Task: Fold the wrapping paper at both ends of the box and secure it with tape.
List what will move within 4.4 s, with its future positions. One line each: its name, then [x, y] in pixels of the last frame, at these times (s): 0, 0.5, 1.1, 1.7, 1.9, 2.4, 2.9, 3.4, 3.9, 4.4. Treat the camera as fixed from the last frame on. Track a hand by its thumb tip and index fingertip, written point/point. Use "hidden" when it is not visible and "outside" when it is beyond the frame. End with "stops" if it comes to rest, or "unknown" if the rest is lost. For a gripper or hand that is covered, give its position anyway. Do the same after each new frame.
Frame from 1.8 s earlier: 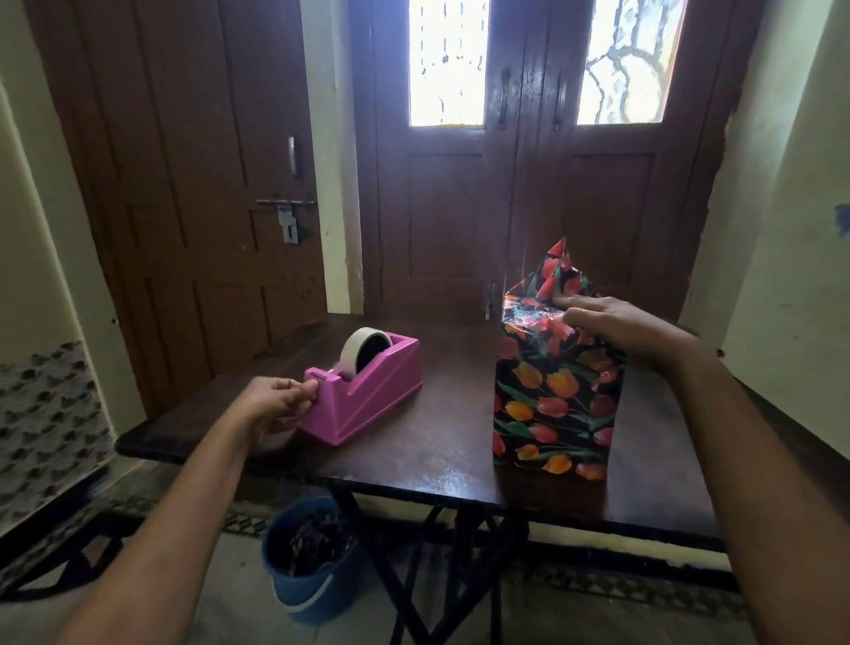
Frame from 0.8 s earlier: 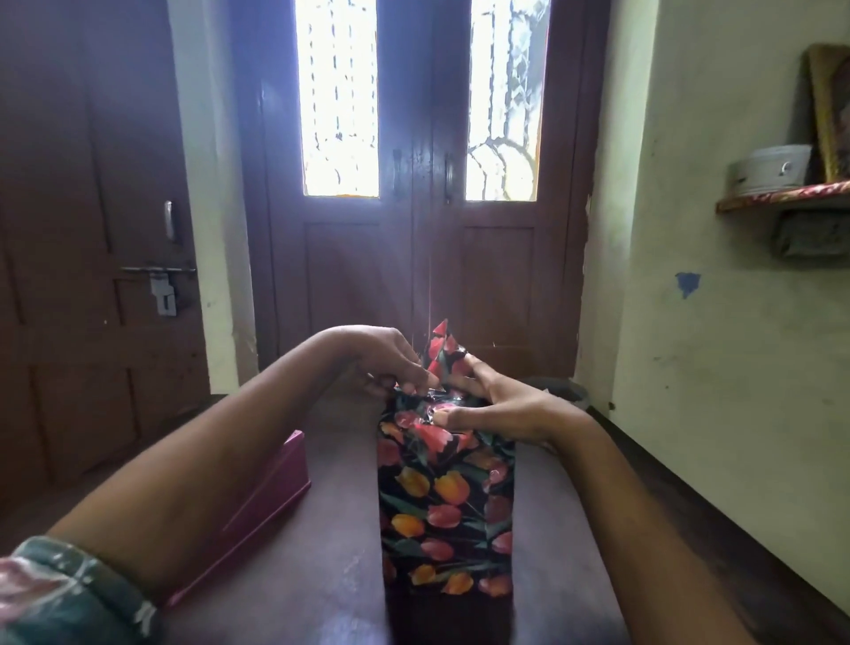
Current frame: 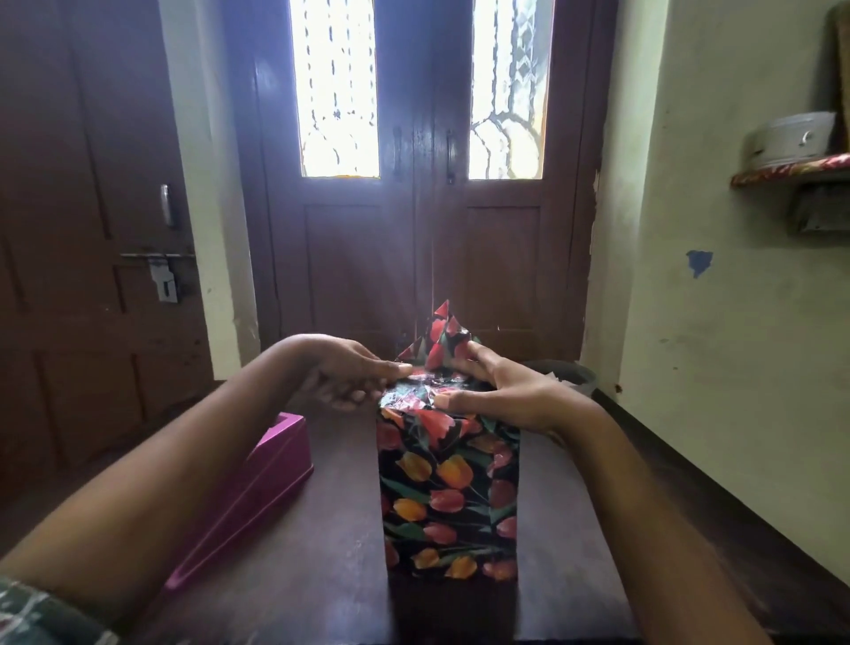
box wrapped in tulip paper: [449, 476] [452, 473] [448, 477] [422, 470] [419, 470] [418, 474] [426, 473] [432, 477] [434, 479] [412, 474]
left hand: [414, 371]/[391, 389] [389, 366]/[392, 358] [436, 453]/[459, 369] [439, 326]/[438, 325] [434, 318]/[435, 312] [405, 308]/[409, 311] [399, 403]/[395, 393] [397, 407]/[397, 400] [462, 324]/[451, 328] [443, 342]/[432, 346]
right hand: [432, 395]/[457, 334] [429, 400]/[446, 334] [455, 440]/[454, 378] [437, 394]/[432, 364] [434, 393]/[428, 373] [439, 344]/[437, 346] [445, 311]/[441, 324] [440, 299]/[442, 312] [502, 272]/[460, 292] [424, 404]/[455, 335]

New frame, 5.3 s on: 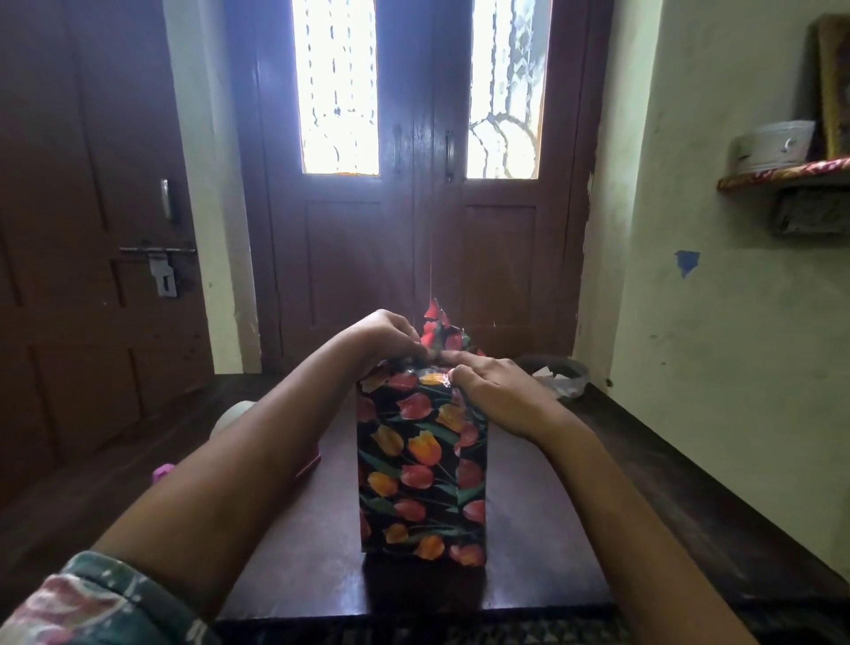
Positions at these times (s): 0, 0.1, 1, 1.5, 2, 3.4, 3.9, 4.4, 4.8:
piece of clear tape: hidden hidden hidden hidden hidden [154, 486] [332, 337] [439, 347] [447, 368]
left hand: [432, 358]/[421, 352] [419, 351]/[418, 344] [407, 371]/[385, 369] [263, 395]/[263, 399] [193, 467]/[203, 461] [152, 490]/[125, 502] [328, 334]/[323, 350] [440, 343]/[418, 357] [444, 362]/[419, 367]
right hand: [447, 361]/[433, 344] [455, 361]/[434, 352] [437, 369]/[427, 360] [437, 367]/[424, 357] [438, 367]/[425, 357] [440, 366]/[428, 355] [428, 377]/[417, 364] [431, 386]/[435, 368] [431, 381]/[436, 361]

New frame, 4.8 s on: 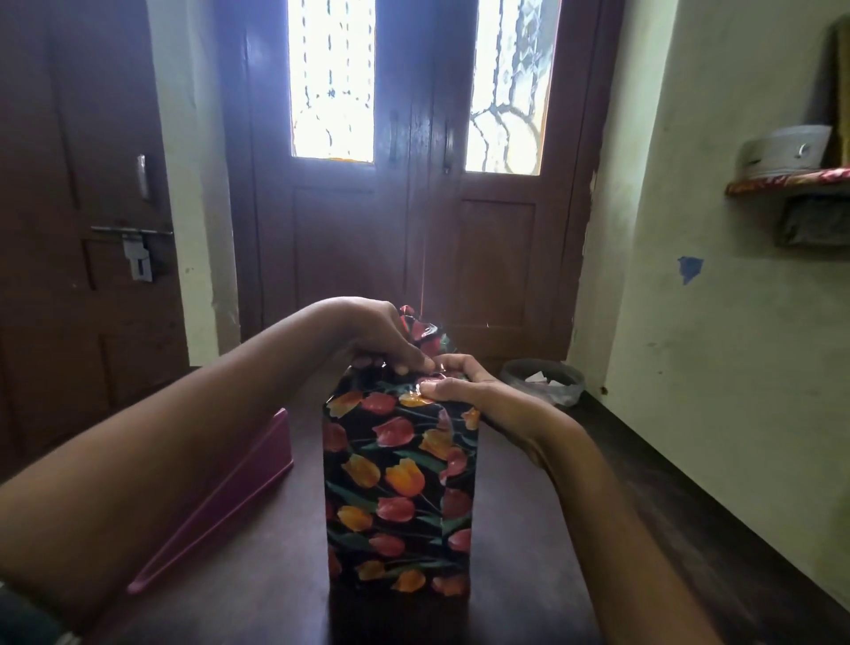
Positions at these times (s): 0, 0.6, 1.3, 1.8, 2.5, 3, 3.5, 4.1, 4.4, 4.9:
box wrapped in tulip paper: [401, 483] [401, 482] [403, 480] [405, 474] [391, 506] [435, 481] [355, 484] stops
piece of clear tape: [434, 374] [399, 375] hidden hidden hidden hidden hidden hidden hidden hidden
left hand: [431, 367]/[404, 371] [378, 362]/[346, 367] [403, 363]/[372, 342] [402, 356]/[373, 339] [310, 386]/[328, 397] [380, 402]/[381, 377] [337, 399]/[319, 390] [374, 320]/[367, 324] [368, 320]/[361, 324] [351, 305]/[362, 303]
right hand: [415, 389]/[423, 365] [416, 387]/[424, 364] [412, 355]/[482, 342] [461, 346]/[464, 358] [347, 444]/[413, 372] [475, 409]/[439, 359] [366, 443]/[377, 371] [344, 409]/[366, 357] [341, 411]/[363, 381] [373, 356]/[372, 398]

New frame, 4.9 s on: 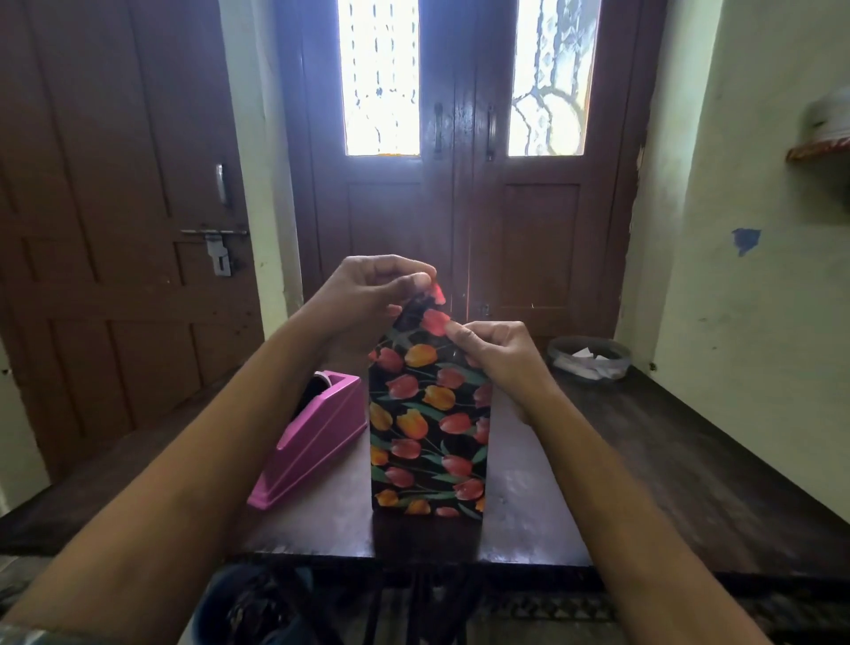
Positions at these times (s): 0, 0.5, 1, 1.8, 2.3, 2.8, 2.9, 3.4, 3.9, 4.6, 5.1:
pink tape dispenser: [315, 432] [315, 432] [315, 432] [315, 432] [315, 432] [315, 432] [315, 432] [285, 444] [294, 445] [309, 438] [309, 438]
piece of clear tape: hidden hidden hidden hidden hidden hidden hidden hidden [242, 417] [235, 437] [357, 282]
left hand: [426, 282]/[433, 281] [426, 291]/[422, 299] [433, 328]/[421, 325] [428, 352]/[410, 349] [361, 342]/[364, 335] [267, 413]/[261, 427] [266, 409]/[265, 424] [271, 397]/[271, 406] [230, 414]/[225, 422] [225, 441]/[215, 450] [352, 297]/[349, 306]
right hand: [442, 324]/[443, 357] [421, 339]/[462, 294] [432, 362]/[453, 301] [421, 359]/[421, 323] [401, 364]/[415, 327] [397, 364]/[416, 326] [396, 366]/[415, 327] [404, 365]/[415, 328] [406, 363]/[416, 327] [407, 363]/[416, 328] [414, 344]/[412, 344]

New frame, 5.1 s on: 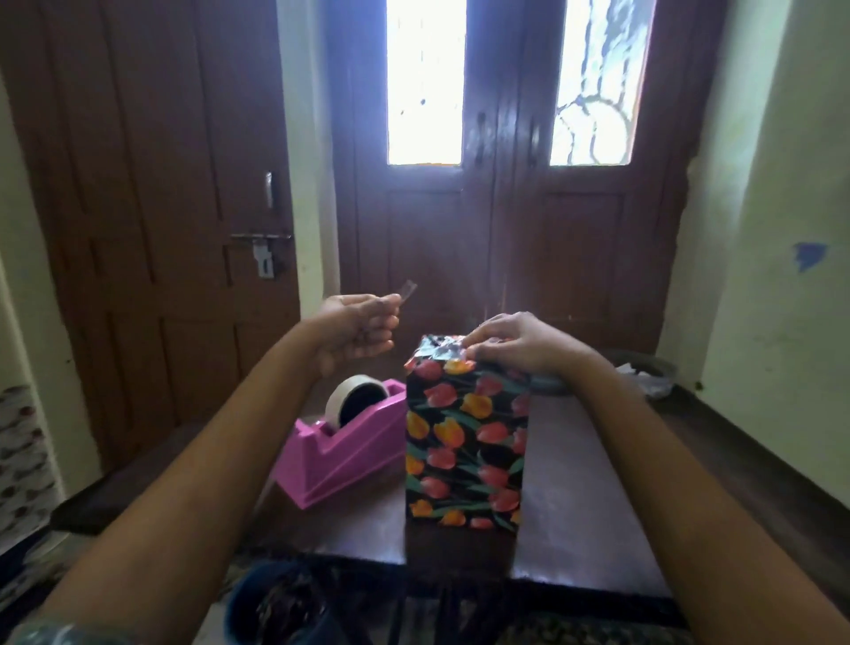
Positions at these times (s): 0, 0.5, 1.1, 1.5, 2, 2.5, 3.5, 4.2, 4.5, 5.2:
box wrapped in tulip paper: [466, 434] [465, 432] [465, 433] [465, 434] [465, 434] [465, 433] [484, 436] [505, 441] [505, 440] [500, 436]
piece of clear tape: [406, 290] [467, 336] [466, 349] hidden hidden hidden hidden hidden hidden hidden
left hand: [400, 304]/[397, 313] [468, 331]/[459, 335] [464, 338]/[434, 335] [441, 331]/[431, 344] [449, 346]/[435, 339] [450, 334]/[433, 354] [432, 445]/[443, 409] [517, 361]/[533, 368] [479, 396]/[470, 421] [475, 389]/[468, 376]
right hand: [460, 353]/[456, 353] [464, 358]/[484, 337] [468, 353]/[488, 333] [470, 353]/[491, 333] [459, 335]/[495, 334] [507, 323]/[511, 374] [532, 412]/[535, 413] [563, 389]/[539, 387] [531, 394]/[534, 393] [526, 393]/[552, 387]

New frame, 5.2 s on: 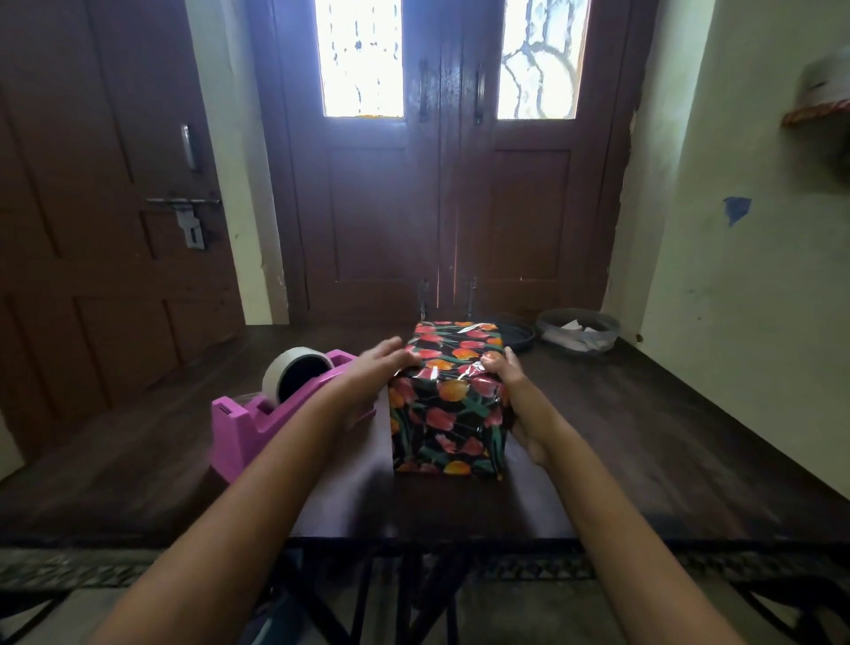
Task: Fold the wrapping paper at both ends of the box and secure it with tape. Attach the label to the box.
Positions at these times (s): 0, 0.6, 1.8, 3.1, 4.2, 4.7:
clear plastic tub of labels: [578, 331] [578, 331] [605, 359] [633, 391] stops
small paper label: hidden hidden hidden hidden [521, 327] [462, 304]
left hand: [421, 354]/[415, 341] [421, 333]/[412, 321] [578, 310]/[575, 309] [592, 402]/[575, 389] [504, 295]/[508, 307] [449, 304]/[454, 298]
right hand: [473, 355]/[500, 348] [511, 356]/[500, 357] [606, 371]/[597, 364] [631, 408]/[664, 369] [525, 332]/[524, 329] [478, 303]/[489, 289]

